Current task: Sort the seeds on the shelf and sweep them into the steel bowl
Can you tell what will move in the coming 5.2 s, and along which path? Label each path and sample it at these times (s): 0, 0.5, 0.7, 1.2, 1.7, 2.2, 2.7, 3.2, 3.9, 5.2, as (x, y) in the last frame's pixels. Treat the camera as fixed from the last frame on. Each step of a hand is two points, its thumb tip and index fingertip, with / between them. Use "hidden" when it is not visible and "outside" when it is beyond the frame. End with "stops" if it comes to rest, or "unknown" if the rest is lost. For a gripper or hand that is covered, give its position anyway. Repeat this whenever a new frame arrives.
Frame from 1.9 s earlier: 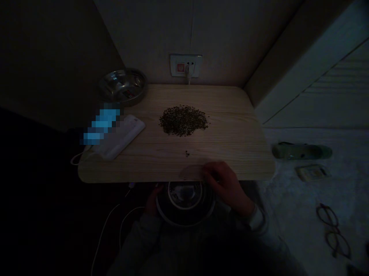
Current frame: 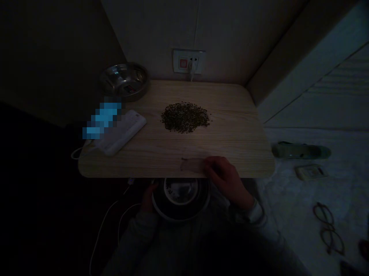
clear plastic scraper: (193, 165) (193, 161) (185, 153) (201, 151) (199, 154) (195, 158) (189, 169) (203, 149) (195, 158) (194, 157)
right hand: (207, 168)/(204, 164) (205, 164)/(201, 159) (197, 159)/(194, 153) (214, 155)/(211, 151) (213, 159)/(211, 155) (209, 162)/(206, 157) (203, 171)/(199, 166) (217, 156)/(215, 151) (209, 162)/(206, 157) (207, 162)/(203, 156)

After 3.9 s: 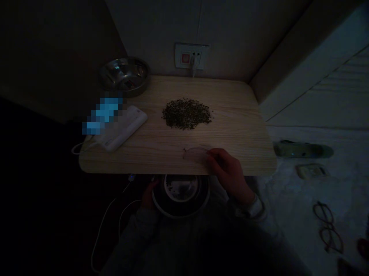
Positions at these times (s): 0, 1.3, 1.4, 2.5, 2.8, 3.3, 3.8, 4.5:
clear plastic scraper: (196, 155) (195, 154) (195, 153) (189, 167) (188, 168) (201, 150) (193, 149) (189, 156)
small cluster of dark seeds: (184, 152) (185, 152) (185, 152) (185, 150) (185, 150) (185, 150) (184, 152) (183, 163)
right hand: (210, 159)/(207, 154) (208, 159)/(204, 153) (208, 158)/(205, 152) (204, 169)/(199, 164) (203, 170)/(198, 164) (215, 156)/(213, 150) (206, 152)/(202, 147) (204, 159)/(199, 154)

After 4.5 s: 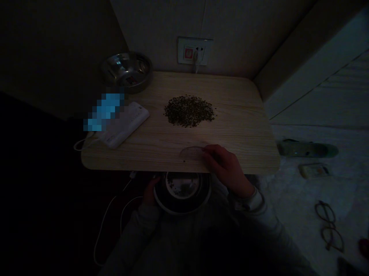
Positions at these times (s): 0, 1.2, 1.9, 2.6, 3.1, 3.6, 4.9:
clear plastic scraper: (191, 153) (190, 164) (200, 145) (196, 152) (194, 155) (194, 155) (190, 159)
small cluster of dark seeds: (185, 160) (188, 148) (188, 148) (184, 156) (182, 158) (183, 158) (181, 165)
right hand: (207, 157)/(202, 152) (204, 165)/(201, 161) (215, 151)/(212, 146) (210, 155)/(207, 150) (209, 158)/(205, 154) (209, 158)/(206, 153) (204, 162)/(201, 157)

